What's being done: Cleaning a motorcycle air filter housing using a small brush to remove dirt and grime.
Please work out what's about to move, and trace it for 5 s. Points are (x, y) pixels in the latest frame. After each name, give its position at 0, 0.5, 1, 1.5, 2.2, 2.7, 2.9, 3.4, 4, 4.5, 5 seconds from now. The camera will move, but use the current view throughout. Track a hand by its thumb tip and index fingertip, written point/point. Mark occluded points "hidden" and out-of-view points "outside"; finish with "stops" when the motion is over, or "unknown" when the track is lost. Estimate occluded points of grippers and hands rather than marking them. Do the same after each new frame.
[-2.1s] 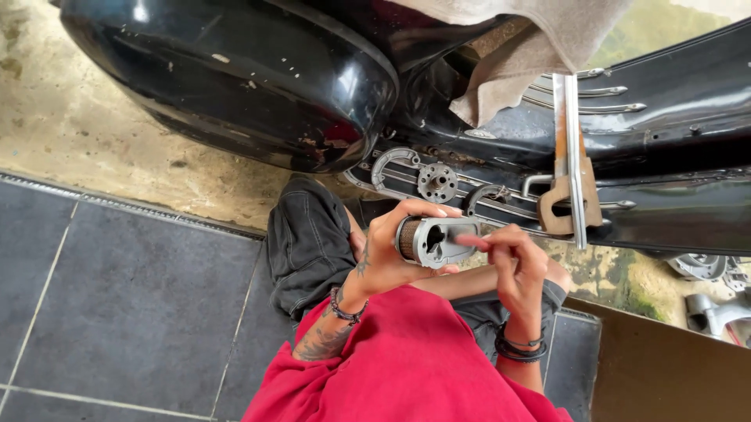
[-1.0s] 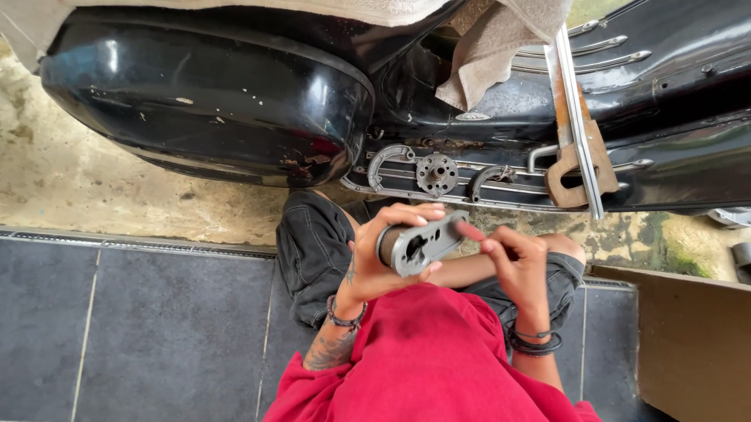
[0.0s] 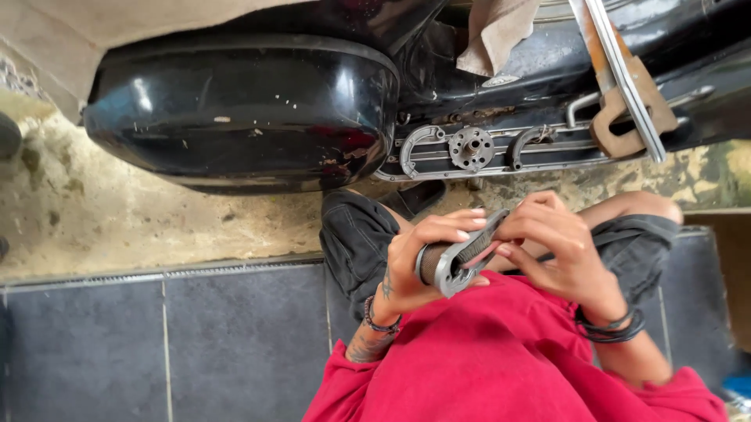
oval metal air filter housing: (460, 256) (455, 273) (495, 273) (512, 211) (549, 174) (550, 193) (556, 200) (553, 229) (543, 235) (548, 237) (552, 241)
small red-handled brush: (488, 249) (503, 269) (546, 251) (561, 196) (599, 167) (626, 161) (619, 173) (636, 160) (618, 181) (629, 177) (633, 219)
left hand: (488, 285)/(463, 238) (470, 310)/(463, 260) (512, 314)/(469, 242) (540, 243)/(478, 198) (564, 211)/(519, 153) (555, 214)/(527, 137) (538, 191)/(539, 134) (544, 201)/(568, 160) (539, 218)/(559, 167) (542, 223)/(566, 168) (538, 233)/(572, 174)
right hand: (500, 247)/(503, 240) (520, 275)/(527, 260) (578, 259)/(586, 251) (609, 186)/(578, 178) (635, 169)/(607, 158) (641, 165)/(618, 162) (610, 182)/(604, 177) (626, 168)/(615, 176) (616, 195)/(604, 199) (640, 179)/(619, 185) (616, 225)/(616, 200)

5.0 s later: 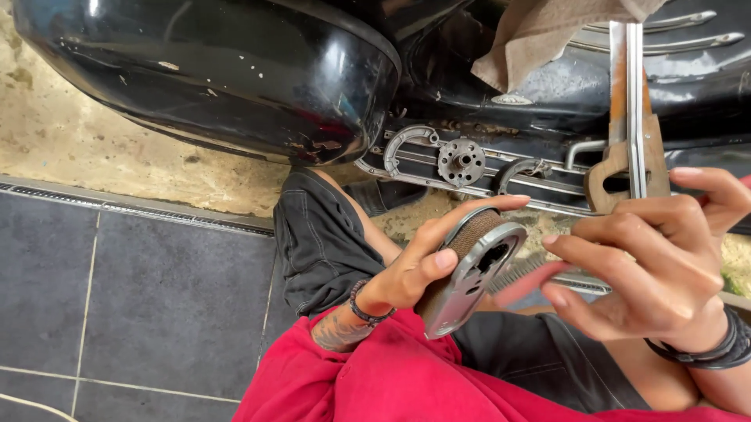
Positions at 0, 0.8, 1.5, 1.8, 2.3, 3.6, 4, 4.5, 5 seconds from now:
oval metal air filter housing: (468, 270) (466, 276) (462, 268) (459, 257) (453, 252) (460, 267) (475, 263) (455, 254) (454, 254)
small red-handled brush: (557, 267) (551, 255) (573, 190) (517, 212) (486, 256) (578, 239) (506, 245) (482, 274) (494, 248)
left hand: (453, 258)/(512, 204) (452, 263)/(505, 204) (439, 252)/(486, 192) (431, 243)/(472, 183) (434, 245)/(473, 182) (443, 300)/(468, 185) (473, 312)/(472, 223) (463, 307)/(439, 220) (458, 307)/(437, 217)
right hand: (539, 269)/(548, 243) (483, 274)/(527, 263) (539, 197)/(587, 186) (506, 217)/(530, 208) (491, 251)/(511, 236) (567, 229)/(572, 208) (522, 245)/(521, 220) (518, 282)/(486, 261) (525, 276)/(503, 245)

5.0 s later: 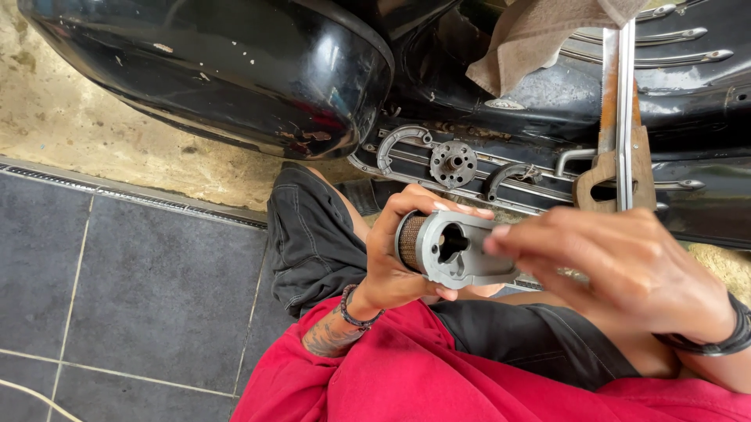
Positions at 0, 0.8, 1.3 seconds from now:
small red-handled brush: (495, 244) (500, 247) (492, 280)
right hand: (525, 274)/(506, 241) (533, 278)/(507, 238) (529, 292)/(494, 260)

